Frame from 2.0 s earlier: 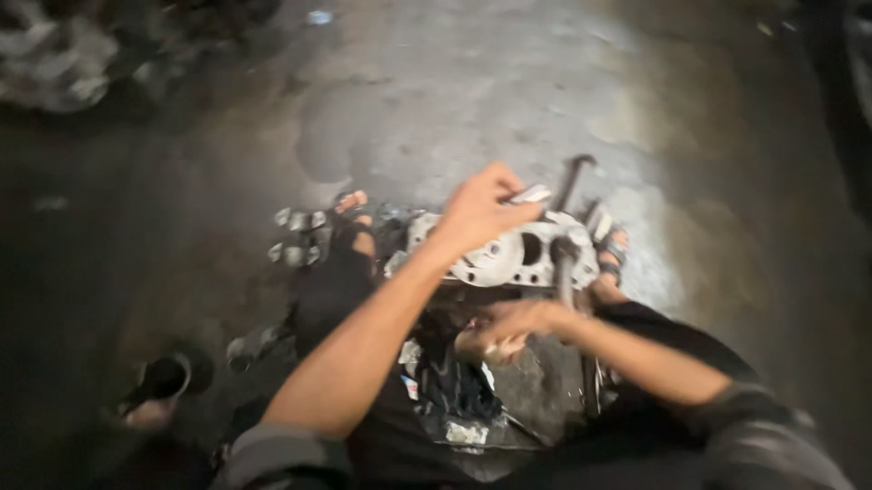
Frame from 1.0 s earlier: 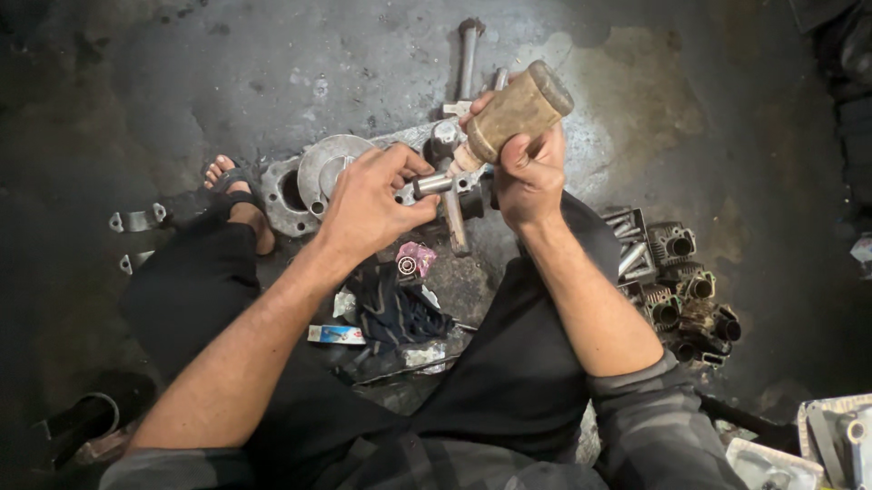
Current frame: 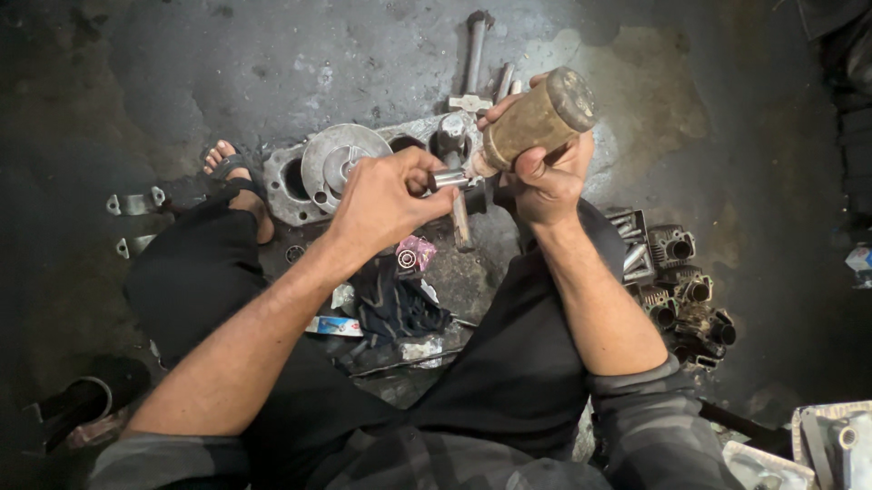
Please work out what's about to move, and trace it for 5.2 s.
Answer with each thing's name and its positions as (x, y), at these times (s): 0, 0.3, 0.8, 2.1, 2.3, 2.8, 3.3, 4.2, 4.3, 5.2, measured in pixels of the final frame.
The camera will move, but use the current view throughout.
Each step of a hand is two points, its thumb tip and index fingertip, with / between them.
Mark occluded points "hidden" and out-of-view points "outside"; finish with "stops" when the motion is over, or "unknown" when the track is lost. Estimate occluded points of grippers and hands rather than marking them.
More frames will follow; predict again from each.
short steel crank pin: (448, 178) (454, 180) (458, 189) (355, 155) (345, 167) (367, 163) (331, 143) hidden hidden (374, 176)
brownish oil squeeze bottle: (537, 121) (535, 129) (541, 135) (587, 179) (578, 188) stops
crankshaft half (steel disc with shaft): (349, 163) (349, 163) (349, 163) (349, 163) (349, 163) (349, 163) (354, 188) (369, 185) stops
left hand: (450, 193)/(436, 173) (452, 184)/(437, 182) (452, 170)/(454, 202) (363, 166)/(350, 148) (355, 179)/(339, 156) (355, 151)/(357, 170) (337, 152)/(322, 130) (365, 177)/(348, 159) (372, 181)/(357, 166) (380, 202)/(357, 165)
right hand: (533, 157)/(536, 80) (530, 164)/(532, 87) (527, 176)/(540, 92) (565, 169)/(598, 174) (562, 187)/(585, 175) (573, 125)/(575, 120) (350, 198)/(371, 169) (415, 184)/(423, 172) (436, 201)/(442, 184) (439, 233)/(441, 208)

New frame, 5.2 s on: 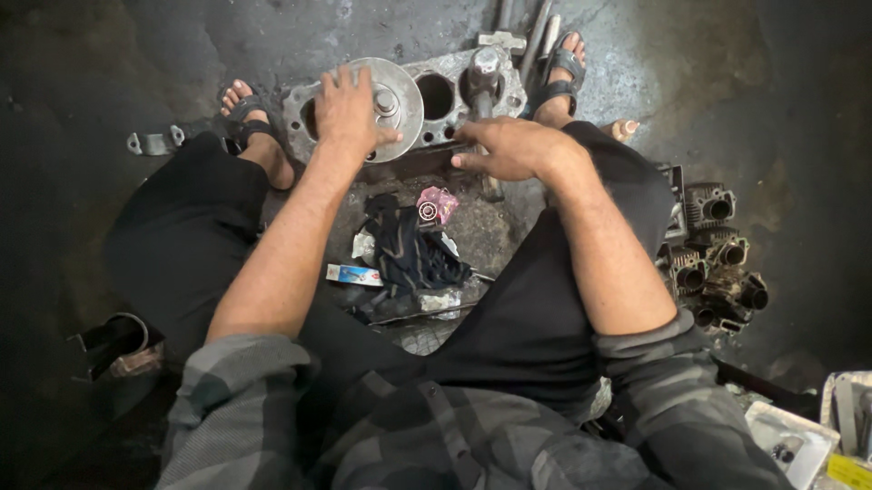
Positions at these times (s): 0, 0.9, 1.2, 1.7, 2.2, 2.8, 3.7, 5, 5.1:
heavy wooden-handled hammer: (482, 87) (482, 87) (482, 87) (482, 87) (482, 87) (493, 91) (425, 89) outside (463, 29)
left hand: (391, 131)/(365, 86) (393, 115)/(378, 96) (392, 115)/(380, 95) (408, 127)/(351, 57) (401, 117)/(388, 97) stops
right hand: (457, 164)/(460, 137) (472, 159)/(477, 133) (475, 159)/(476, 133) (476, 167)/(477, 140) (477, 160)/(490, 137) (482, 128)/(507, 126) (421, 130)/(439, 112) (519, 43)/(529, 8) (433, 92)/(466, 72)

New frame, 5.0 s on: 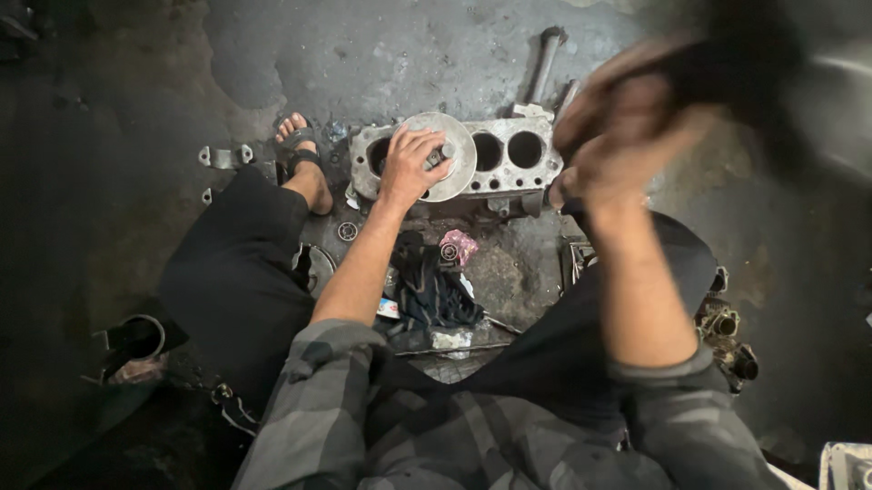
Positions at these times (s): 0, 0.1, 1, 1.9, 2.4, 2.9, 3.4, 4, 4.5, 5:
heavy wooden-handled hammer: (729, 75) (537, 92) (499, 120) (486, 130) (737, 136) (482, 149) (548, 145) (536, 155) (525, 161) (525, 161)
crankshaft half (steel disc with shaft): (433, 158) (433, 158) (435, 160) (434, 159) (436, 161) (431, 166) (437, 166) (353, 70) (393, 97) (410, 93)
left hand: (448, 163)/(441, 143) (447, 164)/(441, 142) (447, 166)/(442, 143) (445, 168)/(441, 142) (448, 165)/(441, 146) (447, 168)/(440, 146) (438, 155)/(429, 135) (280, 4)/(382, 35) (324, 30)/(425, 59) (340, 34)/(447, 51)
right hand: (616, 107)/(617, 83) (505, 139)/(532, 127) (494, 153)/(509, 147) (486, 164)/(500, 147) (625, 155)/(599, 126) (468, 171)/(479, 177) (529, 164)/(526, 177) (517, 168)/(521, 164) (480, 222)/(475, 200) (429, 306)/(429, 297)

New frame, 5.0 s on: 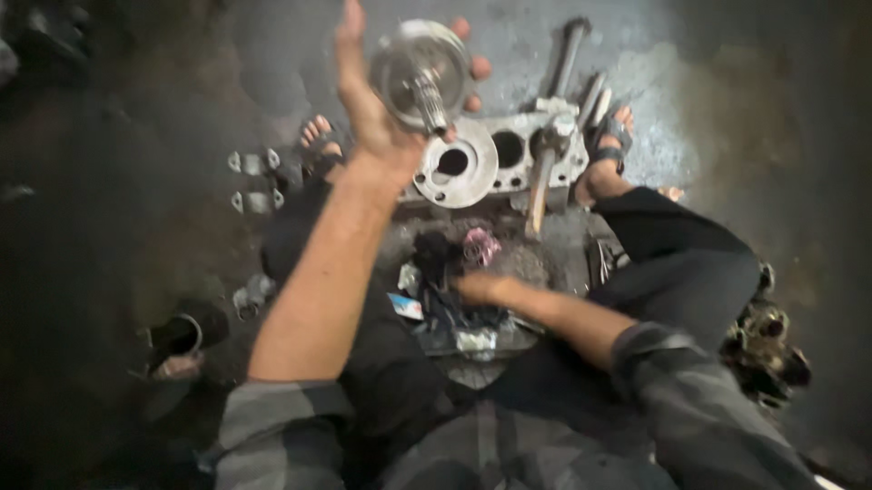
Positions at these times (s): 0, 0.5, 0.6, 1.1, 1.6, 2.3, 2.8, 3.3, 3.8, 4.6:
short steel crank pin: hidden hidden hidden hidden hidden hidden hidden (440, 38) (424, 57) (434, 86)
crankshaft half (steel disc with shaft): (421, 76) (437, 73) (436, 72) (490, 113) (515, 124) (544, 123) (546, 104) (423, 68) (403, 83) (417, 116)
dark striped rag: (450, 289) (448, 273) (446, 279) (575, 142) (537, 141) (563, 166) (549, 134) (556, 124) (495, 246) (483, 124)
left hand: (344, 15)/(461, 30) (372, 9)/(473, 29) (370, 6)/(474, 26) (482, 43)/(517, 55) (515, 62)/(544, 71) (541, 62)/(563, 85) (554, 79)/(539, 80) (400, 33)/(436, 40) (384, 46)/(419, 47) (405, 92)/(432, 92)
right hand: (452, 305)/(452, 296) (441, 305)/(441, 301) (443, 299)/(447, 295) (573, 117)/(592, 92) (533, 100)/(573, 101) (562, 103)/(583, 106) (605, 79)/(593, 68) (670, 87)/(578, 108) (497, 216)/(479, 213) (512, 181)/(516, 129)

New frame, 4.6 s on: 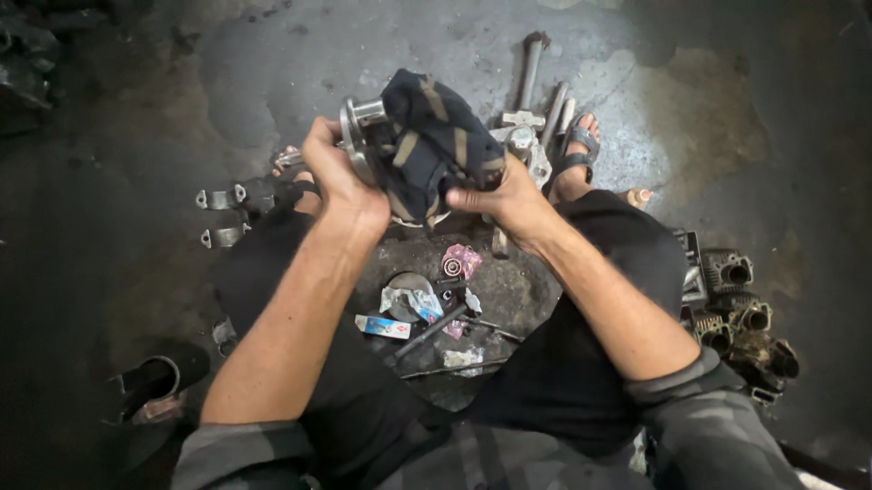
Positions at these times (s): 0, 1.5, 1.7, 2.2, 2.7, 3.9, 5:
short steel crank pin: (369, 112) hidden hidden hidden (485, 238) hidden hidden
crankshaft half (steel disc with shaft): (356, 142) (435, 176) (441, 188) (448, 179) (451, 217) (420, 186) (427, 189)
dark striped rag: (429, 143) (463, 192) (455, 232) (464, 239) (443, 344) (438, 307) (438, 307)
left hand: (341, 119)/(368, 117) (421, 152)/(459, 130) (431, 165)/(474, 150) (438, 159)/(479, 149) (444, 196)/(488, 191) (387, 180)/(389, 163) unknown
right hand: (454, 199)/(458, 147) (458, 193)/(470, 155) (479, 189)/(457, 177) (458, 211)/(484, 164) (431, 330)/(412, 335) (396, 232)/(388, 230) outside

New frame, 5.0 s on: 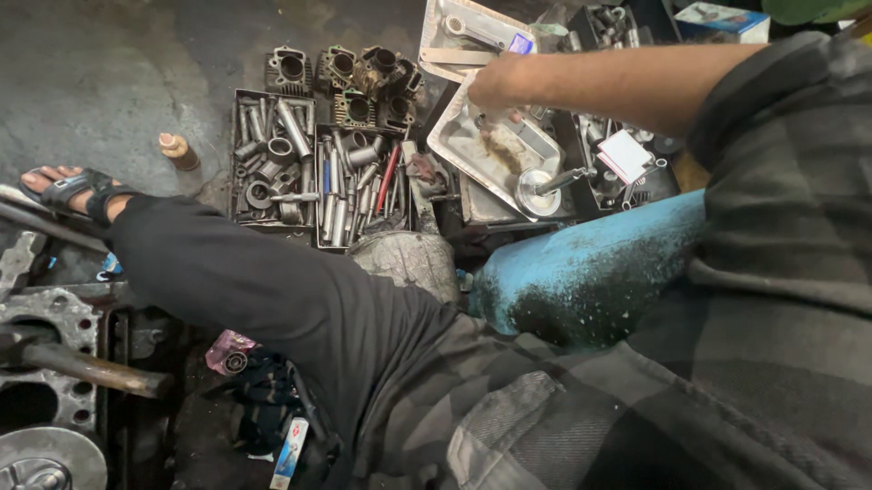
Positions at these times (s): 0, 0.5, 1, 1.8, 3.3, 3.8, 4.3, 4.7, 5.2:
steel connecting rod: (480, 34) (480, 34) (457, 17) outside (105, 400) (100, 415) (105, 416) (14, 401) (111, 406)
right hand: (490, 136)/(515, 118) (541, 127)/(548, 112) (452, 38)/(450, 14) outside (65, 415)/(70, 408) (68, 431)/(56, 424) (64, 436)/(39, 428) outside (103, 415)/(102, 407)

